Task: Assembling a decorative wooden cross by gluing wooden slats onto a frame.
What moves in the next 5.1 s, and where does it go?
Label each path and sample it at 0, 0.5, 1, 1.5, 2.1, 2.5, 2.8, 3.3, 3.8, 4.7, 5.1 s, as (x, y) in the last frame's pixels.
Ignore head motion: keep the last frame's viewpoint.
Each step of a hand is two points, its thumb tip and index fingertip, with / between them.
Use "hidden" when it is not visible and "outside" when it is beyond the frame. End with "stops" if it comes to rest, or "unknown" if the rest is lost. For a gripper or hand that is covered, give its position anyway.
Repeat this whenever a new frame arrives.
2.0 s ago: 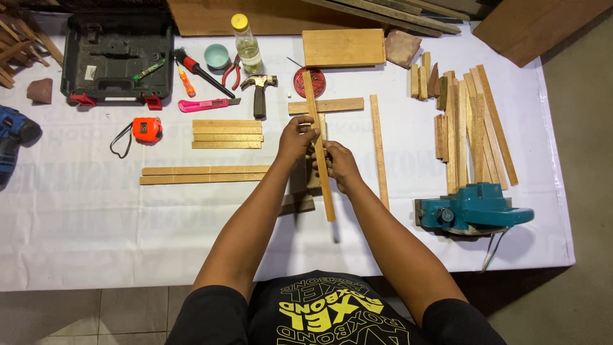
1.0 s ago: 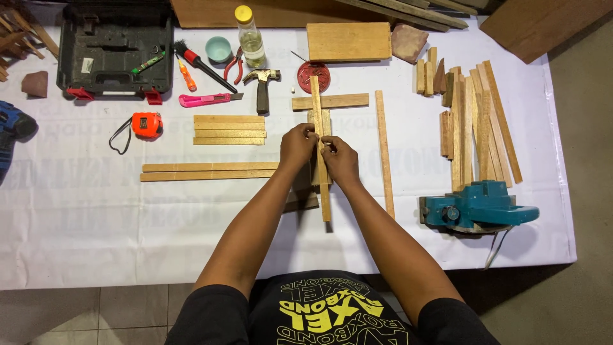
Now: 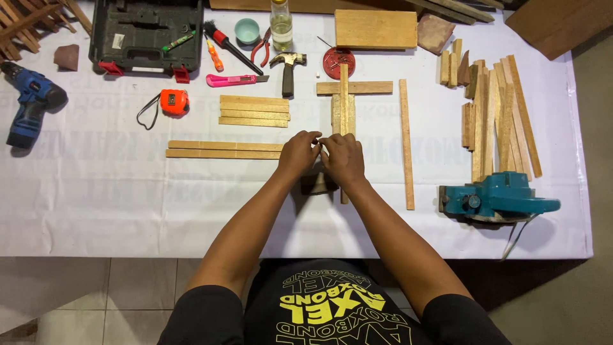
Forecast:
small brown sanding block: (317, 184) (310, 188) (296, 184) (323, 177) (342, 155) (339, 130) (340, 110) (340, 142) (341, 152) (339, 102) (340, 115)
left hand: (320, 145)/(320, 135) (307, 189)/(309, 176) (297, 178)/(295, 174) (321, 175)/(320, 168) (335, 164)/(338, 158) (332, 137)/(335, 129) (335, 120)/(337, 110) (335, 151)/(336, 143) (333, 165)/(336, 155) (331, 111)/(336, 100) (330, 125)/(336, 116)
right hand: (322, 153)/(321, 142) (315, 193)/(313, 187) (302, 209)/(295, 181) (335, 196)/(331, 186) (352, 172)/(348, 155) (350, 142)/(344, 127) (352, 122)/(345, 107) (352, 154)/(346, 141) (349, 166)/(345, 154) (350, 110)/(343, 98) (350, 125)/(343, 114)

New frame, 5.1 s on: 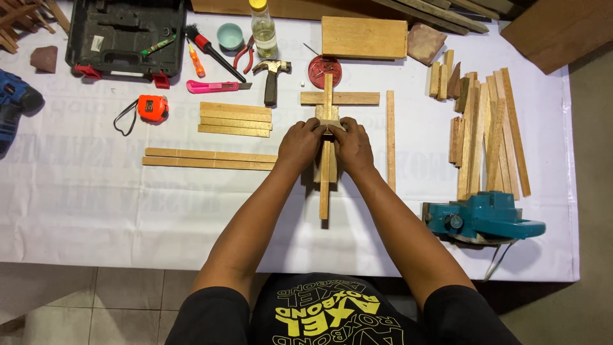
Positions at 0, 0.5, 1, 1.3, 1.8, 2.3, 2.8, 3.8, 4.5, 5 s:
small brown sanding block: (328, 126) (327, 170) (326, 182) (328, 156) (329, 114) (329, 123) (327, 161) (327, 128) (327, 146) (324, 194)
left hand: (315, 138)/(322, 129) (318, 180)/(321, 171) (317, 191)/(321, 180) (316, 168)/(321, 157) (320, 124)/(324, 115) (318, 135)/(325, 123) (318, 172)/(322, 161) (318, 140)/(322, 129) (318, 166)/(320, 148) (310, 205)/(321, 191)
right hand: (335, 138)/(329, 126) (334, 182)/(329, 170) (333, 194)/(329, 182) (334, 170)/(330, 157) (337, 126)/(332, 112) (337, 137)/(331, 123) (335, 176)/(328, 161) (335, 142)/(329, 129) (332, 159)/(327, 147) (332, 206)/(327, 193)

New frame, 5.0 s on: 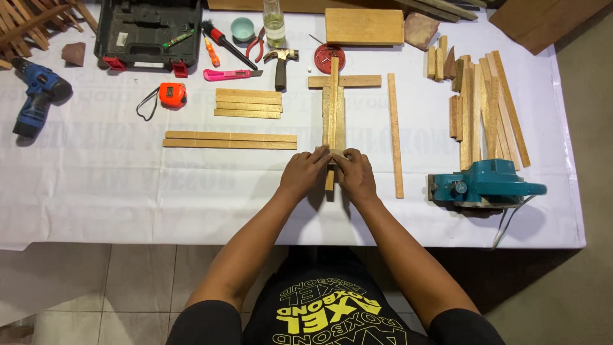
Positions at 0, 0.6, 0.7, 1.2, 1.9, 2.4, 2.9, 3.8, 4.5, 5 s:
small brown sanding block: (330, 156) (329, 124) (329, 117) (329, 102) (332, 139) (331, 121) (330, 93) (329, 137) (329, 118) (327, 92)
left hand: (317, 168)/(328, 155) (318, 140)/(326, 126) (318, 133)/(326, 119) (318, 117)/(326, 102) (323, 155)/(329, 141) (322, 136)/(328, 121) (320, 105)/(326, 92) (320, 151)/(325, 138) (319, 132)/(326, 118) (317, 105)/(323, 93)
right hand: (338, 166)/(333, 154) (337, 136)/(332, 124) (337, 129)/(332, 117) (336, 113)/(331, 102) (340, 152)/(334, 139) (339, 132)/(334, 120) (337, 102)/(332, 91) (336, 148)/(331, 136) (336, 129)/(332, 116) (333, 102)/(328, 91)

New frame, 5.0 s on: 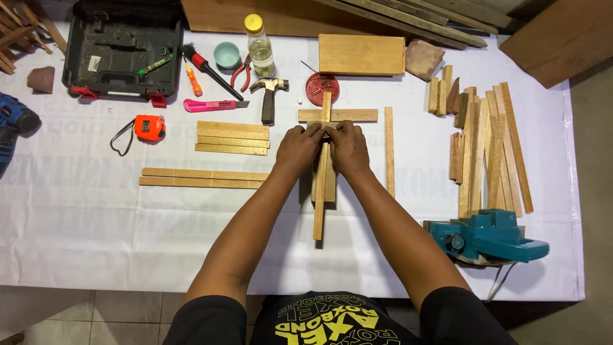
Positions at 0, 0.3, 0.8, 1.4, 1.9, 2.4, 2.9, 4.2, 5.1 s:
small brown sanding block: (325, 128) (325, 135) (326, 181) (325, 169) (324, 127) (325, 131) (325, 189) (292, 225) (267, 220)
left hand: (313, 142)/(321, 129) (311, 150)/(321, 136) (317, 199)/(322, 183) (312, 186)/(321, 170) (313, 142)/(320, 127) (312, 149)/(321, 132) (315, 207)/(322, 191) (289, 224)/(288, 213) (328, 187)/(317, 182)
right hand: (332, 140)/(326, 127) (330, 146)/(326, 135) (332, 201)/(327, 185) (332, 185)/(327, 171) (332, 140)/(325, 126) (333, 146)/(326, 132) (331, 208)/(327, 195) (298, 230)/(293, 217) (330, 180)/(325, 173)

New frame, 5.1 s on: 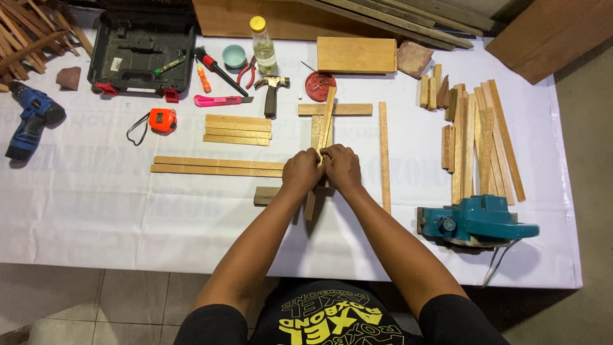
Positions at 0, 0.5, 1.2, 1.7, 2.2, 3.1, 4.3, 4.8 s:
small brown sanding block: (271, 196) (271, 196) (271, 196) (271, 196) (271, 196) (277, 199) (322, 169) (322, 130)
left hand: (324, 164)/(315, 160) (329, 158)/(324, 153) (320, 165)/(319, 162) (316, 167)/(314, 163) (309, 171)/(307, 163) (273, 193)/(275, 188) (312, 177)/(317, 170) (311, 141)/(318, 131)
right hand: (326, 156)/(322, 152) (331, 145)/(334, 135) (320, 154)/(328, 145) (318, 158)/(326, 148) (315, 160)/(320, 151) (285, 205)/(283, 193) (334, 183)/(327, 168) (332, 144)/(326, 129)

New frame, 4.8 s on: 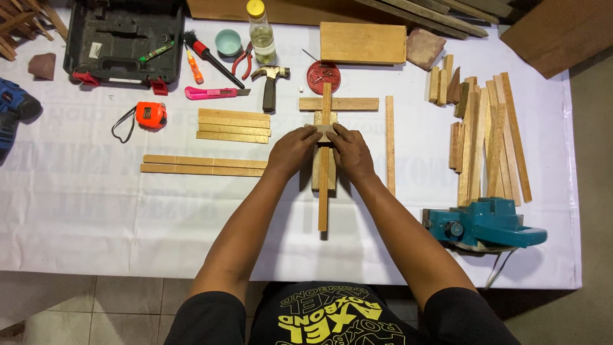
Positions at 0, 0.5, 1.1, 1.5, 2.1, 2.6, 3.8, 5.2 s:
small brown sanding block: (324, 133) (325, 131) (325, 180) (323, 157) (322, 118) (323, 144) (321, 131) (321, 189)
left hand: (311, 144)/(319, 133) (311, 143)/(321, 131) (310, 187)/(321, 175) (311, 170)/(320, 155) (310, 129)/(319, 118) (310, 159)/(322, 143) (311, 144)/(318, 133) (311, 196)/(319, 184)
right hand: (333, 148)/(327, 132) (335, 146)/(329, 131) (336, 188)/(330, 176) (332, 170)/(326, 154) (330, 132)/(324, 117) (332, 158)/(326, 143) (331, 145)/(324, 131) (328, 199)/(326, 185)

